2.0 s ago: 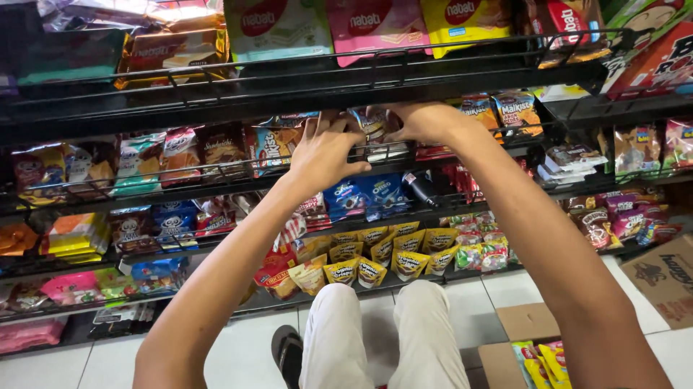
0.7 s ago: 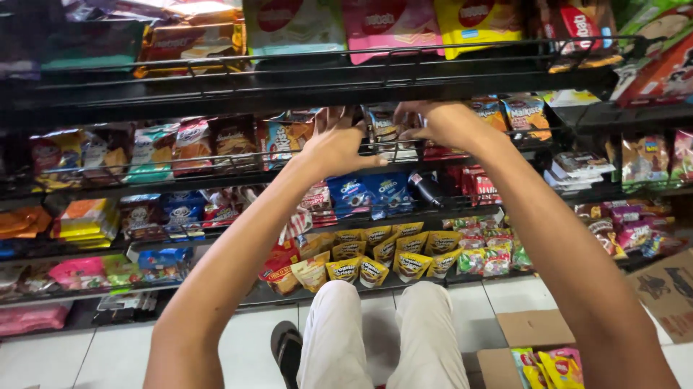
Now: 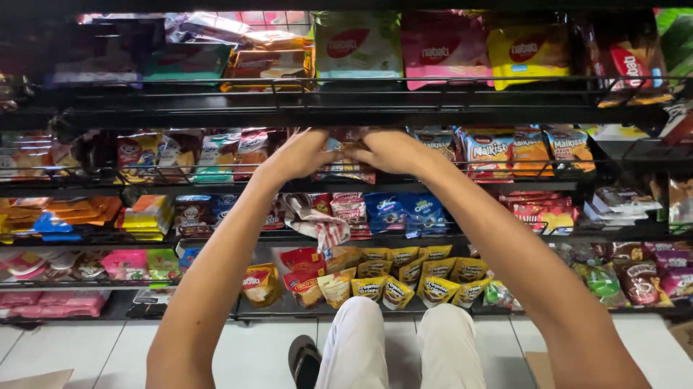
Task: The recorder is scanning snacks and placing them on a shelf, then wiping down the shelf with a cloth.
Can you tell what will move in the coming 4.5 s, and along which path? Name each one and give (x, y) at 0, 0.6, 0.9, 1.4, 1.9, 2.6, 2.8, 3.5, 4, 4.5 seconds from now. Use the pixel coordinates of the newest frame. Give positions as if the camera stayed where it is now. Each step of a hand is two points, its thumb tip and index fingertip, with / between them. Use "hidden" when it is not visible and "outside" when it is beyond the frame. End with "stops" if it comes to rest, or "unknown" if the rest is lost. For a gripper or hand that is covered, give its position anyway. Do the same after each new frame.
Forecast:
light blue Malkist packet: (344, 153) (378, 142) (377, 144) (385, 151) (381, 150) stops
green Malkist packet: hidden hidden hidden hidden hidden hidden (319, 147) (335, 149) (339, 152) (326, 153)
left hand: (340, 153)/(335, 135) (341, 140)/(336, 136) (351, 145)/(343, 147) (362, 144)/(355, 143) (354, 132)/(350, 130) (301, 149)/(299, 125) (299, 149)/(297, 128) (327, 151)/(314, 148) (337, 157)/(317, 148) (240, 140)/(233, 127)
right hand: (345, 151)/(343, 142) (393, 141)/(389, 138) (387, 149)/(390, 136) (395, 158)/(410, 135) (391, 147)/(405, 132) (299, 167)/(305, 155) (312, 173)/(316, 150) (385, 169)/(387, 150) (388, 173)/(383, 155) (375, 169)/(371, 150)

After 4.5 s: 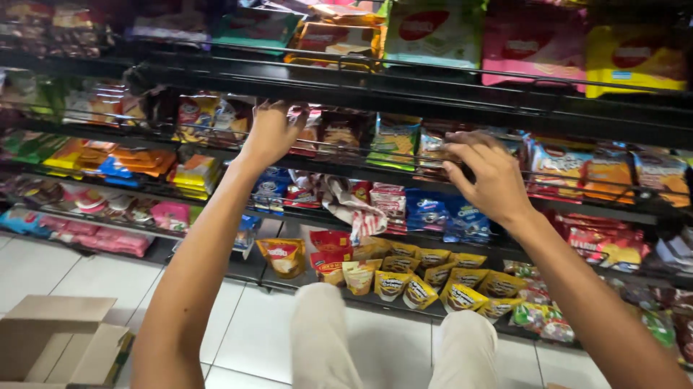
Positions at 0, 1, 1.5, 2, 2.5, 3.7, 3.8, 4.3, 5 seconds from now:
dark brown snack packet: (342, 137) (353, 143) (355, 145) (348, 145) (353, 145) (380, 145) (382, 146) (377, 146) (382, 141)
red and white snack packet: (307, 132) (297, 143) (318, 153) (317, 152) (327, 154) (321, 160) (321, 160) (323, 158) (329, 158)
left hand: (306, 116)/(301, 101) (339, 134)/(340, 113) (344, 127)/(349, 122) (337, 119)/(333, 107) (341, 127)/(346, 120) (350, 144)/(353, 133) (349, 142)/(353, 132) (347, 133)/(351, 124) (350, 134)/(353, 123)
right hand: (444, 169)/(444, 148) (357, 155)/(376, 118) (353, 157)/(375, 123) (342, 158)/(340, 124) (342, 151)/(352, 113) (379, 157)/(396, 117) (385, 154)/(390, 125) (371, 140)/(397, 142) (377, 159)/(384, 123)

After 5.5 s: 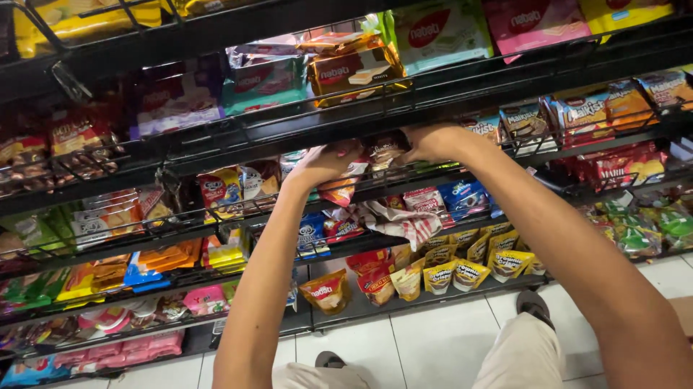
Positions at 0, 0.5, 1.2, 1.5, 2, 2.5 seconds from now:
red and white snack packet: (343, 182) (344, 175) (347, 159) (349, 159) (344, 157) (340, 173)
teal and white snack packet: hidden hidden (312, 180) (312, 179) (304, 167) (304, 167)
left hand: (358, 153)/(359, 145) (345, 141)/(329, 123) (329, 142)/(322, 133) (329, 148)/(324, 134) (289, 139)/(287, 130) (267, 163)/(265, 155)
right hand: (396, 167)/(395, 130) (353, 152)/(368, 137) (355, 130)/(360, 120) (357, 130)/(363, 125) (339, 142)/(340, 129) (337, 181)/(339, 170)

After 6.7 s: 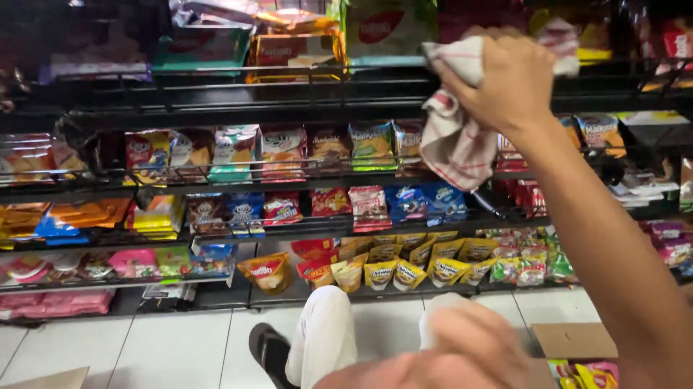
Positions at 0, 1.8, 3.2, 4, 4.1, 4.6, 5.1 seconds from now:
red and white checked cloth: (463, 113) (441, 146) (545, 148) (400, 172) (356, 175) (435, 165) (427, 155)
left hand: (428, 326)/(438, 329) (337, 342)/(336, 335) (325, 127)/(317, 117) (316, 136)/(308, 126) (312, 136)/(300, 131) (307, 135)/(302, 118) (317, 113)/(294, 129)
right hand: (442, 68)/(471, 61) (440, 143)/(432, 103) (527, 137)/(550, 110) (350, 127)/(354, 136) (324, 137)/(324, 133) (412, 149)/(404, 115) (415, 147)/(413, 109)

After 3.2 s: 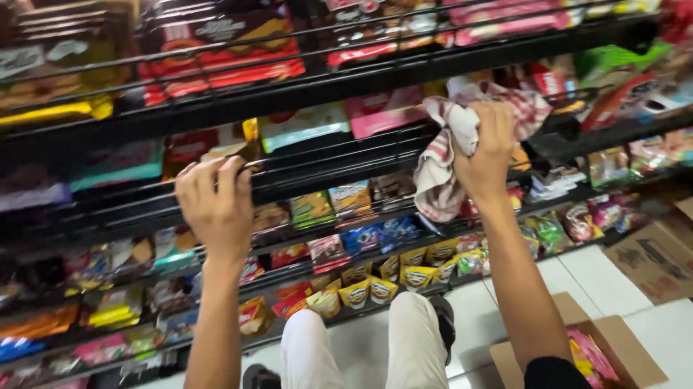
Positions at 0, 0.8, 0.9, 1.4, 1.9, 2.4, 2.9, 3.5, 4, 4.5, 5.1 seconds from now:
red and white checked cloth: (457, 146) (329, 200) (288, 212) (365, 180) (354, 174) (297, 184) (222, 230) (124, 238) outside outside outside
left hand: (247, 169)/(236, 161) (240, 181)/(228, 174) (235, 182)/(219, 183) (230, 182)/(218, 170) (233, 162)/(217, 177) (258, 185)/(223, 145) (191, 205)/(163, 176) (86, 224)/(28, 215) outside (8, 259)/outside outside
right hand: (440, 138)/(453, 111) (268, 170)/(279, 172) (245, 185)/(248, 175) (340, 170)/(325, 136) (341, 168)/(331, 132) (287, 194)/(266, 130) (242, 180)/(219, 112) (291, 159)/(302, 136) (297, 155)/(311, 139) (299, 155)/(315, 144) (302, 153)/(317, 143)

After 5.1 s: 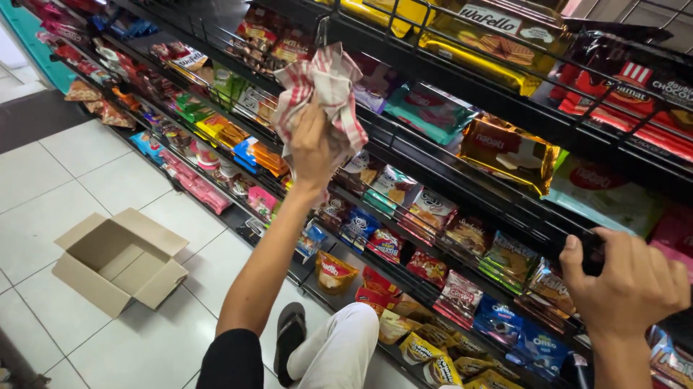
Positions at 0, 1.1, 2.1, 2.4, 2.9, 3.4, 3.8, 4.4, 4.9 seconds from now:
red and white checked cloth: (322, 103) (352, 141) (363, 139) (377, 187) (437, 376) outside (582, 291) (654, 324) (465, 296)
left hand: (319, 115)/(315, 91) (359, 135)/(364, 111) (358, 150)/(357, 143) (401, 235)/(403, 211) (429, 350)/(434, 347) (457, 179)/(465, 147) (463, 177)/(466, 151) (457, 175)/(465, 153) (444, 300)/(452, 261)
right hand: (579, 247)/(601, 254) (558, 241)/(585, 245) (557, 241)/(570, 235) (549, 247)/(582, 225) (459, 371)/(474, 342) outside (551, 277)/(588, 263) (638, 300)/(678, 315) (446, 326)/(464, 305)

